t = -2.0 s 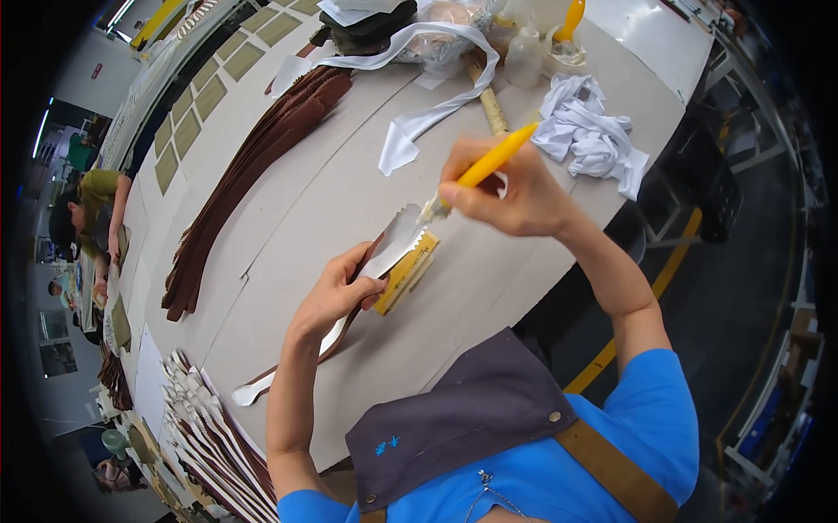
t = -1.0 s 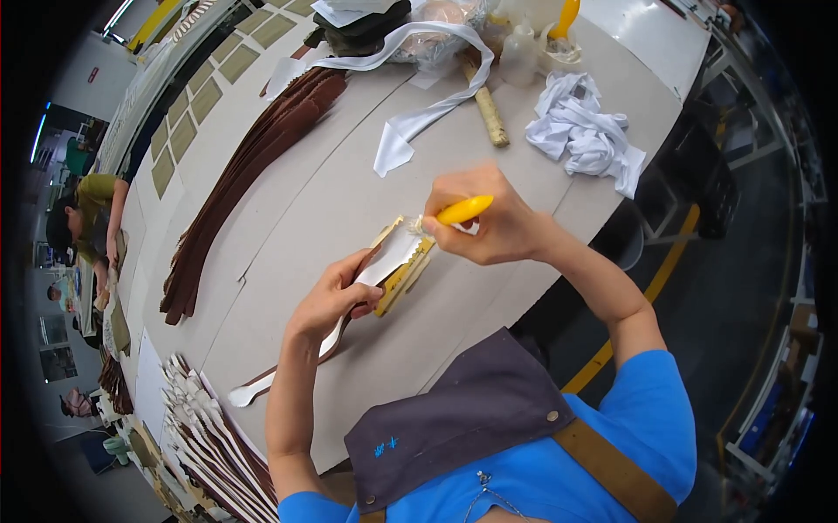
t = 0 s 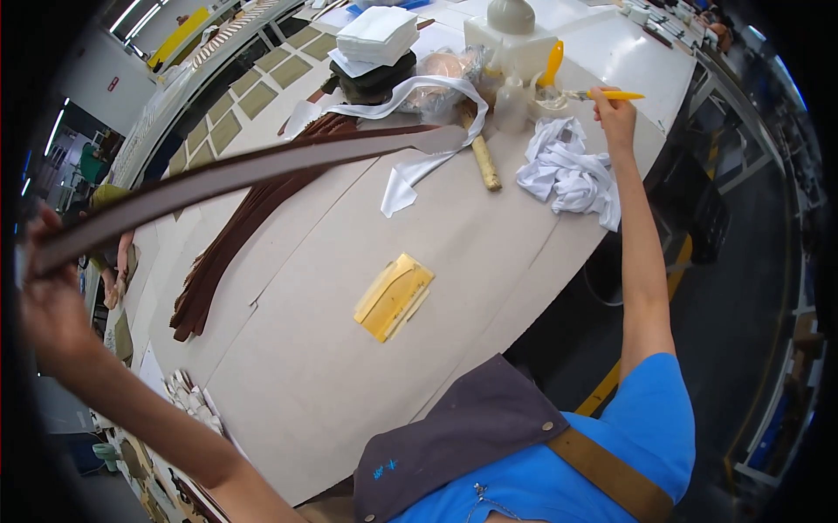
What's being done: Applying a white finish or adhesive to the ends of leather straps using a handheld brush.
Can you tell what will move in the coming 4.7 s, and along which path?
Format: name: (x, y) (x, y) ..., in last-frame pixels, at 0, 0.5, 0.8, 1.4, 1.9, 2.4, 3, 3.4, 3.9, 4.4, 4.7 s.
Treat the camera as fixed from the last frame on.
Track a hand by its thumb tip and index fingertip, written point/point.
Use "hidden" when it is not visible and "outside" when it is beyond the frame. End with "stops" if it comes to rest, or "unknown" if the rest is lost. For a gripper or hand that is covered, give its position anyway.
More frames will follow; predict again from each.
yellow-handled glue brush: (602, 95) (558, 82) (564, 92) (596, 113) (484, 238) (435, 272) (439, 263) (459, 239) (445, 274) (474, 271) (448, 271)
brown leather strap with white lining: (332, 326) (331, 316) (331, 316) (340, 313) (346, 309) (346, 320) (354, 321) (355, 319) (352, 330) (351, 337) (348, 345)
right hand: (596, 87)/(594, 89) (546, 85)/(552, 86) (556, 89)/(558, 89) (590, 99)/(587, 108) (476, 238)/(473, 221) (423, 274)/(422, 259) (427, 263)/(419, 249) (447, 239)/(441, 226) (434, 273)/(431, 258) (459, 262)/(456, 249) (436, 272)/(432, 261)

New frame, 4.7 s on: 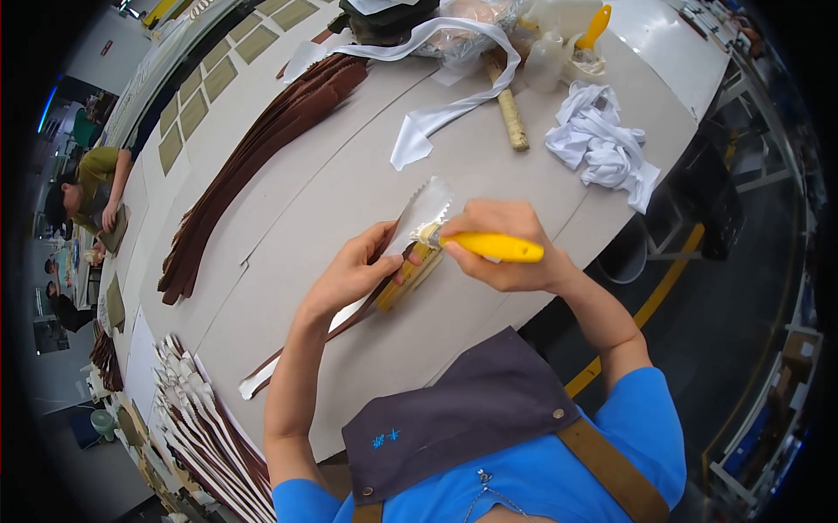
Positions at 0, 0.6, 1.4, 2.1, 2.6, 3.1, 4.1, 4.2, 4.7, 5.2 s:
yellow-handled glue brush: (471, 242) (423, 193) (451, 191) (471, 227) (486, 235) (487, 245) (525, 198) (493, 210) (415, 285) (315, 316)
brown leather strap with white lining: (347, 315) (340, 330) (348, 316) (351, 321) (346, 327) (344, 331) (333, 351) (335, 348) (311, 359) (284, 434)
left hand: (404, 254)/(413, 234) (407, 254)/(415, 250) (392, 258)/(404, 254) (394, 262)/(405, 255) (390, 271)/(399, 267) (391, 276)/(393, 280) (430, 307)/(430, 274) (413, 314)/(405, 277) (287, 382)/(267, 371) (276, 481)/(271, 480)
right hand: (456, 241)/(453, 229) (412, 214)/(421, 211) (438, 211)/(449, 207) (458, 238)/(457, 232) (476, 241)/(471, 235) (480, 247)/(478, 239) (513, 206)/(499, 186) (480, 220)/(459, 203) (429, 311)/(400, 297) (331, 325)/(311, 336)

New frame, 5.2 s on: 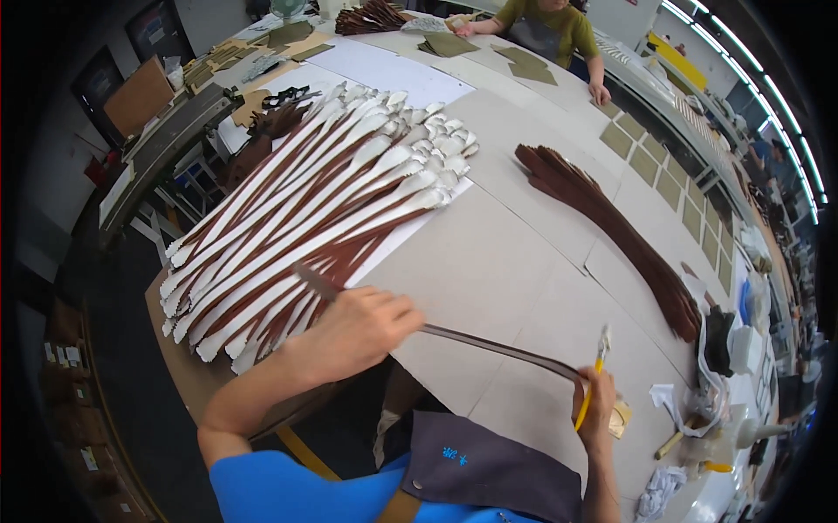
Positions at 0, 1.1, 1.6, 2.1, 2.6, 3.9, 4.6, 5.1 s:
yellow-handled glue brush: (596, 373) (643, 309) (664, 446) (653, 520) (706, 473) (673, 478) (656, 446) (652, 451)
brown leather strap with white lining: (465, 339) (320, 203) hidden hidden hidden hidden hidden hidden
brown leather strap with white lining: hidden hidden hidden (640, 287) (602, 362) (613, 395) (611, 396) (611, 402)
left hand: (396, 328)/(401, 325) (317, 194)/(318, 194) (647, 290)/(651, 280) (643, 291)/(645, 291) (611, 396)/(631, 400) (657, 407)/(641, 412) (649, 402)/(645, 408) (641, 415)/(643, 412)
right hand: (579, 380)/(581, 372) (640, 310)/(636, 298) (671, 449)/(668, 441) (658, 520)/(659, 512) (709, 463)/(703, 465) (673, 474)/(681, 469) (653, 440)/(666, 436) (648, 444)/(664, 439)

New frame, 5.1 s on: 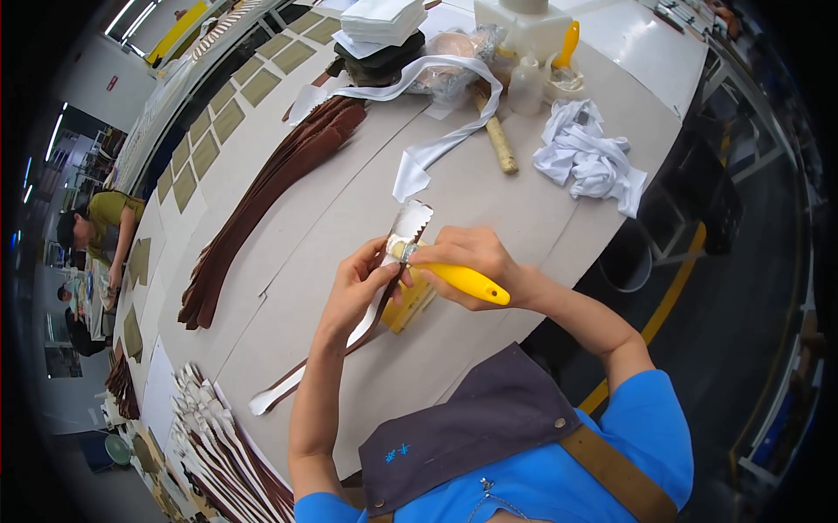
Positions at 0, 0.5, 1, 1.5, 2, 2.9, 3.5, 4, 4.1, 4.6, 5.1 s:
yellow-handled glue brush: (443, 269) (470, 219) (466, 235) (471, 238) (470, 233) (413, 240) (407, 234) (425, 211) (431, 204) (425, 233) (437, 222)
brown leather strap with white lining: (361, 327) (361, 337) (361, 339) (364, 345) (366, 349) (329, 371) (327, 373) (362, 351) stops
left hand: (398, 263)/(407, 242) (401, 273)/(407, 250) (396, 263)/(406, 262) (406, 264)/(413, 279) (410, 274)/(408, 286) (411, 282)/(412, 284) (402, 297)/(412, 280) (398, 297)/(408, 283) (398, 296)/(407, 284) (400, 300)/(409, 288) (396, 303)/(407, 292)
right hand: (431, 271)/(418, 256) (455, 224)/(446, 213) (453, 238)/(447, 227) (453, 246)/(449, 234) (455, 240)/(452, 235) (409, 249)/(422, 243) (398, 250)/(409, 248) (416, 227)/(427, 226) (420, 219)/(430, 219) (412, 246)/(424, 244) (423, 234)/(435, 232)

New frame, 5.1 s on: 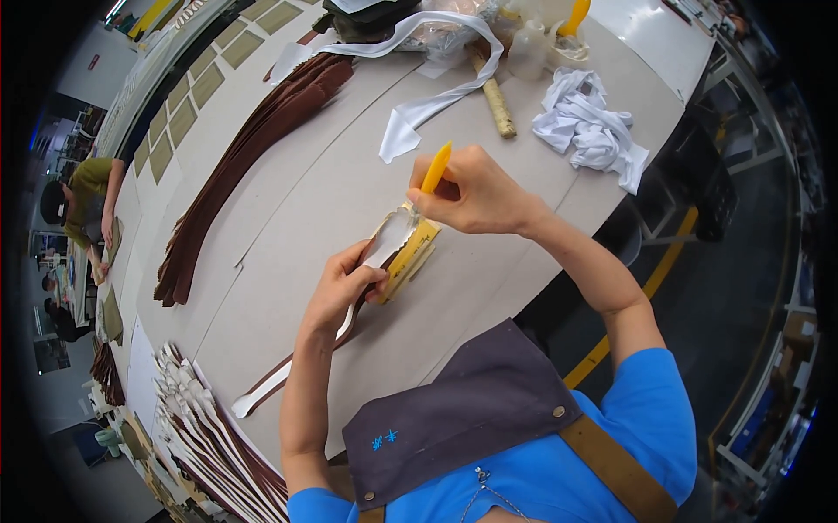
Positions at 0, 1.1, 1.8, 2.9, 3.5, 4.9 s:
yellow-handled glue brush: (429, 183) (593, 123) (613, 45) (594, 55) (619, 80) (480, 206)
brown leather strap with white lining: (346, 327) hidden (325, 298) (331, 296) (348, 277) (356, 302)
right hand: (414, 196)/(427, 194) (603, 110)/(606, 140) (603, 38)/(596, 42) (588, 47)/(589, 48) (621, 73)/(613, 79) (458, 199)/(454, 180)

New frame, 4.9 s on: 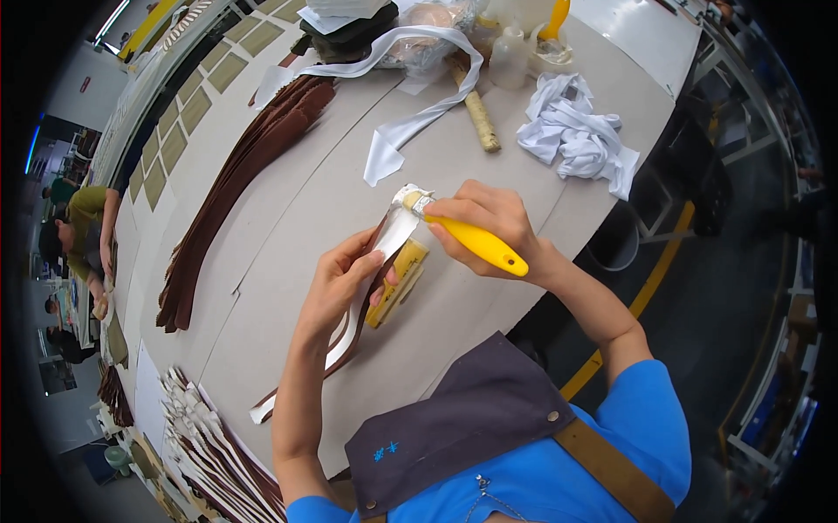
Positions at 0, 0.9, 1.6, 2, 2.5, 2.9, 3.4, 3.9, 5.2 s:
yellow-handled glue brush: (461, 231) (482, 244) (423, 221) (396, 227) (405, 227) (436, 190) (442, 226) (492, 209) (401, 283)
brown leather strap with white lining: (347, 329) (344, 341) (336, 357) (332, 363) (336, 360) (341, 353) (340, 354) (325, 374) (294, 378)
left hand: (383, 252)/(397, 234) (378, 257)/(386, 247) (392, 276)/(393, 268) (383, 293)/(393, 264) (374, 298)/(385, 268) (377, 292)/(386, 269) (382, 296)/(390, 275) (404, 314)/(403, 285) (291, 400)/(280, 398)
right hand: (440, 225)/(433, 208) (461, 243)/(460, 229) (412, 236)/(422, 227) (388, 248)/(397, 245) (391, 248)/(404, 245) (419, 213)/(429, 211) (423, 242)/(434, 239) (477, 214)/(465, 207) (405, 273)/(372, 304)

